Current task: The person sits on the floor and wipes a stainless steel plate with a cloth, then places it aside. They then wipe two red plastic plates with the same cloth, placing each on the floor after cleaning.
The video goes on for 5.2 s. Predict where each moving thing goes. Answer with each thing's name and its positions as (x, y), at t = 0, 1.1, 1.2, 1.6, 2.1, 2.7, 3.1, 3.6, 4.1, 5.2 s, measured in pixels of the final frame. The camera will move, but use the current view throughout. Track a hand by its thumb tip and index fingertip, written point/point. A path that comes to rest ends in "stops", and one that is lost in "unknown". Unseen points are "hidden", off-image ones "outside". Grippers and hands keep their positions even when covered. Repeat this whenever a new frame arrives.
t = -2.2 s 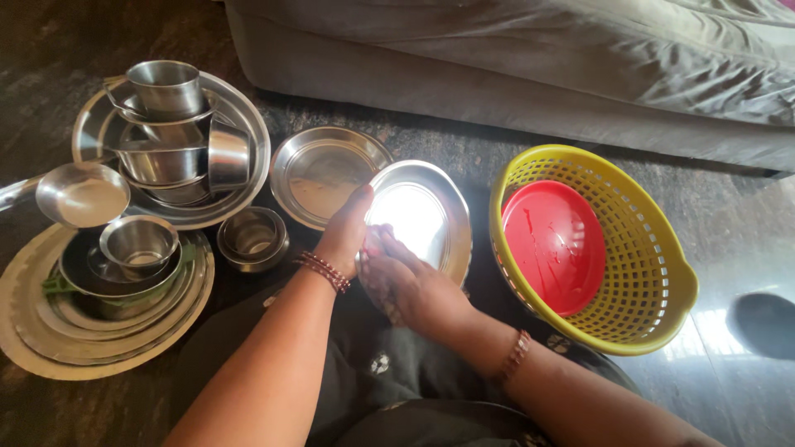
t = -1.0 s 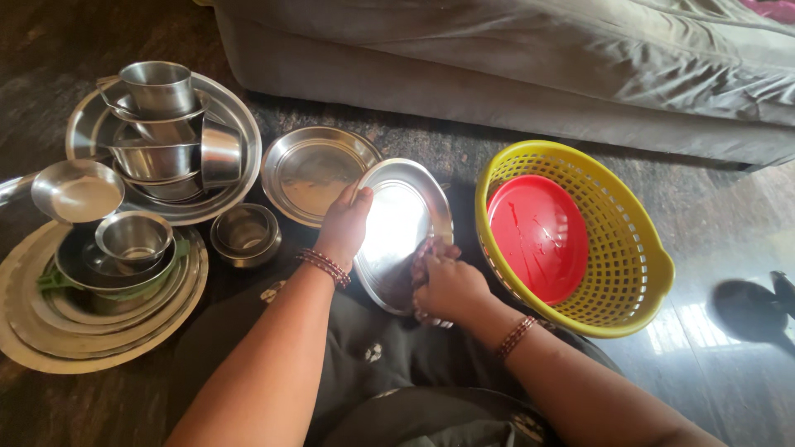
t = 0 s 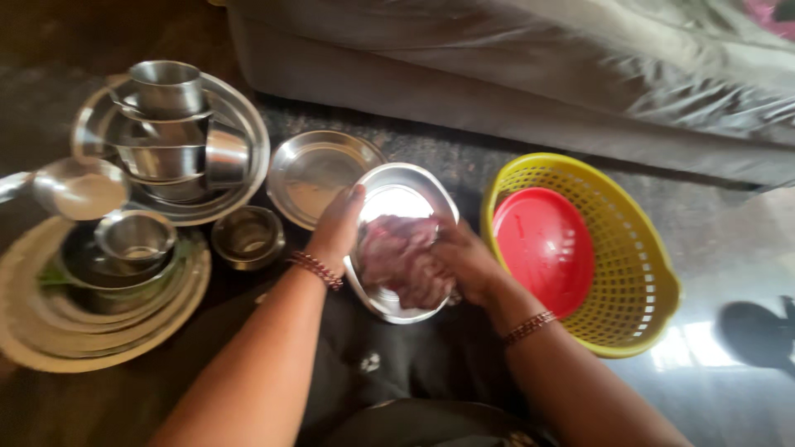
stainless steel plate: (402, 242) (399, 238) (399, 238) (398, 241) (400, 238) (396, 204) (416, 210) (388, 240) stops
red and white checked cloth: (405, 258) (385, 198) (393, 196) (425, 237) (423, 335) (385, 271) (511, 231) (433, 264) (353, 258) (407, 288)
left hand: (359, 185)/(371, 190) (373, 196)/(377, 185) (376, 201)/(374, 183) (371, 199)/(372, 184) (363, 194)/(367, 183) (318, 169)/(348, 164) (327, 169)/(346, 176) (333, 176)/(351, 177) (308, 158)/(375, 175) (343, 178)/(355, 175)
right hand: (432, 252)/(421, 230) (385, 231)/(373, 186) (393, 222)/(385, 179) (419, 252)/(426, 221) (399, 333)/(396, 285) (387, 294)/(386, 254) (519, 212)/(515, 177) (440, 262)/(443, 218) (348, 263)/(338, 228) (403, 282)/(421, 241)

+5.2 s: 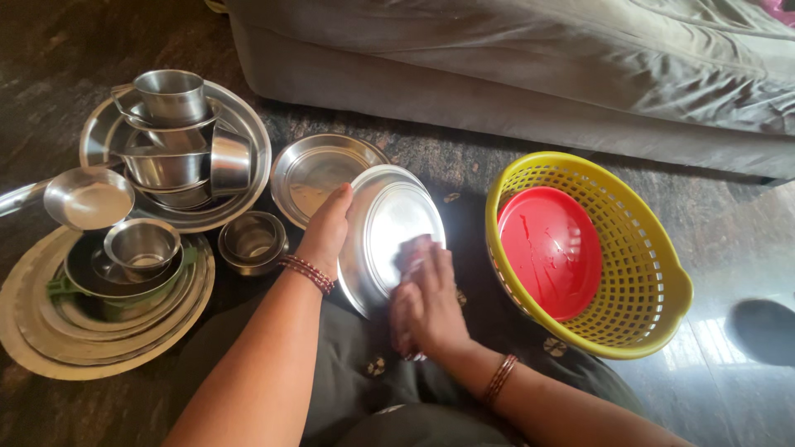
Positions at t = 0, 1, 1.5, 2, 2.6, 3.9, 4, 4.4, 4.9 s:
stainless steel plate: (390, 242) (356, 154) (341, 190) (332, 179) stops
red and white checked cloth: (411, 296) (428, 296) (436, 292) (442, 288) stops
red plastic plate: (549, 252) (549, 252) (549, 252) (549, 252) (552, 237) (568, 248) (571, 247) (571, 247) (579, 246)
left hand: (345, 186)/(358, 183) (360, 187)/(357, 177) (364, 213)/(374, 216) (364, 235)/(357, 217) (377, 225)/(368, 180) (372, 229)/(368, 184) stops
right hand: (407, 290)/(425, 248) (425, 296)/(443, 246) (416, 303)/(439, 235) (512, 239)/(519, 239) (503, 247)/(502, 250) (528, 261)/(523, 239) (529, 264)/(524, 235) (533, 269)/(519, 245) (533, 253)/(534, 241)

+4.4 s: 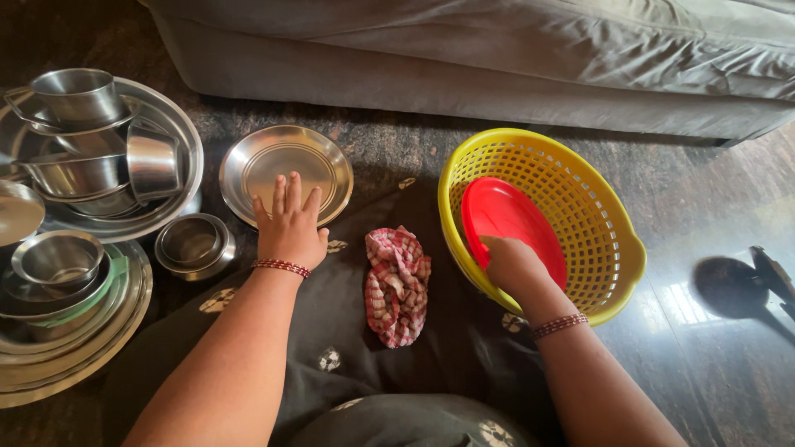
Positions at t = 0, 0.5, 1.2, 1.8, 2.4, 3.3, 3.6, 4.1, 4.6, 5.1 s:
red and white checked cloth: (396, 286) (396, 286) (396, 286) (396, 286) (400, 296) (380, 269) (347, 265) (322, 218) (398, 213) (396, 323)
red plastic plate: (513, 238) (518, 239) (589, 193) (427, 187) (272, 217) (339, 267) (332, 271) (329, 266) (326, 257) (334, 261)
left hand: (325, 232)/(316, 188) (325, 232)/(318, 192) (328, 235)/(319, 195) (334, 196)/(327, 177) (202, 211)/(192, 182) (275, 207)/(290, 191) (283, 210)/(298, 191) (281, 205)/(304, 181) (307, 219)/(301, 181) (293, 210)/(291, 185)
right hand: (495, 260)/(480, 236) (493, 244)/(494, 231) (655, 175)/(653, 163) (428, 261)/(427, 257) (402, 325)/(398, 273) (406, 302)/(405, 257) (356, 323)/(348, 282) (312, 271)/(299, 231) (373, 214)/(381, 185) (375, 323)/(394, 278)

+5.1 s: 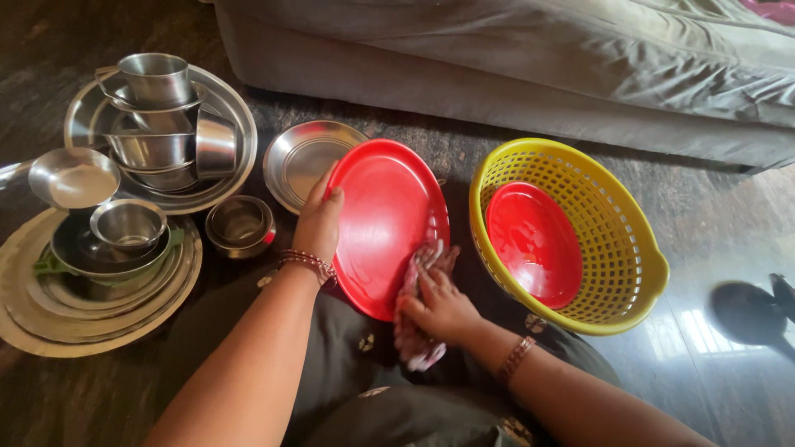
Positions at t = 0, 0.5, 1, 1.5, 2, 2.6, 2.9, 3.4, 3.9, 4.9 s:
red and white checked cloth: (422, 304) (374, 322) (397, 206) (414, 192) (361, 234) (417, 263) (370, 251) (405, 173) (448, 254) (419, 230)
left hand: (339, 190)/(336, 168) (331, 193)/(333, 174) (329, 183)/(344, 163) (336, 184)/(352, 166) (327, 186)/(335, 165) (326, 185)/(335, 168) (324, 185)/(336, 168) (346, 196)/(340, 167) (338, 192)/(335, 170) (330, 191)/(338, 174)
right hand: (405, 302)/(421, 264) (366, 340)/(360, 290) (429, 208)/(410, 166) (385, 201)/(401, 172) (355, 286)/(338, 251) (426, 303)/(405, 282) (381, 303)/(353, 282) (404, 195)/(385, 162) (435, 304)/(440, 246) (447, 209)/(440, 193)

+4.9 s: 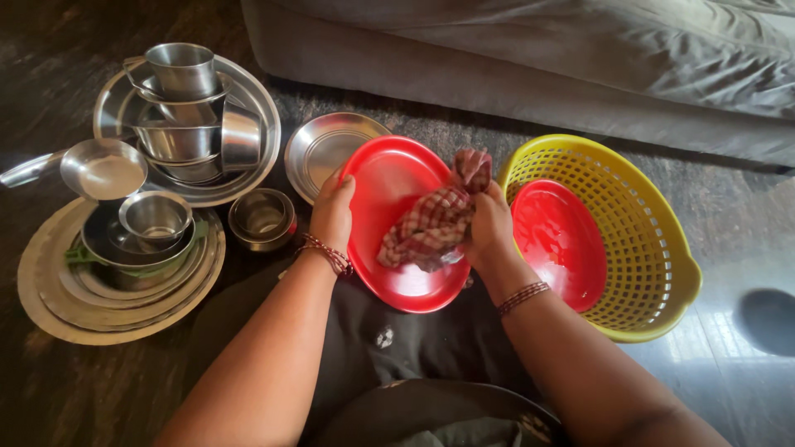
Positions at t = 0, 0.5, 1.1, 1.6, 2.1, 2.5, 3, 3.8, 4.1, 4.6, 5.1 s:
red and white checked cloth: (437, 220) (392, 240) (408, 173) (443, 212) (432, 234) (441, 222) (385, 206) (447, 203) (451, 256) (384, 286) (375, 190)
left hand: (349, 177)/(357, 161) (349, 170)/(359, 154) (357, 170)/(360, 150) (348, 169)/(351, 151) (342, 164)/(352, 154) (342, 162)/(350, 155) (337, 158)/(363, 165) (353, 172)/(352, 154) (348, 171)/(350, 155) (345, 168)/(350, 158) (341, 165)/(357, 157)
right hand: (467, 199)/(460, 182) (387, 298)/(375, 249) (395, 189)/(398, 157) (425, 217)/(444, 192) (425, 176)/(456, 126) (431, 226)/(454, 191) (377, 261)/(361, 216) (425, 213)/(432, 195) (442, 274)/(442, 256) (384, 287)/(372, 259) (386, 187)/(374, 159)

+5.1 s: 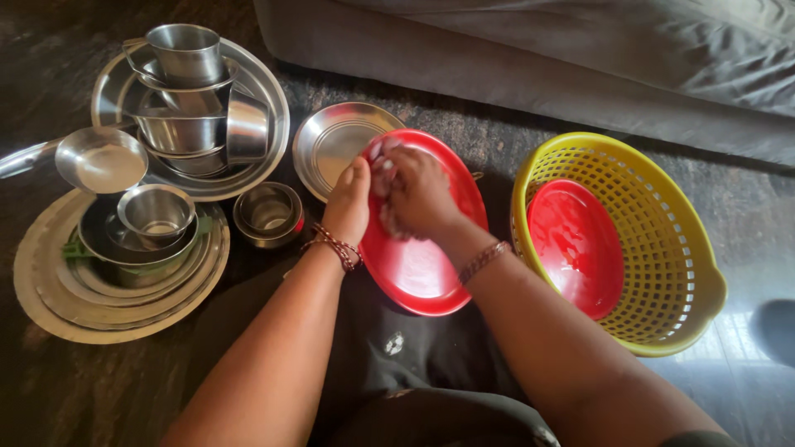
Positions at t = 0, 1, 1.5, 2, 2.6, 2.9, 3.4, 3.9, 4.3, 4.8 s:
red and white checked cloth: (390, 186) (413, 328) (460, 279) (530, 256) (377, 256) (367, 202) (435, 220) (377, 230) (407, 181) (430, 258)
red plastic plate: (420, 222) (419, 217) (408, 173) (403, 202) (401, 218) (405, 223) (401, 228) (404, 215) (403, 219) (401, 223)
left hand: (355, 159)/(371, 150) (364, 168)/(364, 156) (326, 158)/(355, 157) (314, 148)/(338, 144) (337, 156)/(352, 152) (313, 144)/(378, 158) (356, 160)/(376, 151) (335, 146)/(375, 158) (346, 143)/(383, 145) (340, 153)/(363, 152)
right hand: (402, 183)/(389, 154) (409, 331)/(418, 272) (453, 267)/(454, 235) (526, 234)/(533, 211) (380, 305)/(366, 246) (358, 219)/(353, 175) (427, 201)/(435, 170) (356, 265)/(359, 206) (393, 160)/(402, 130) (404, 258)/(424, 217)

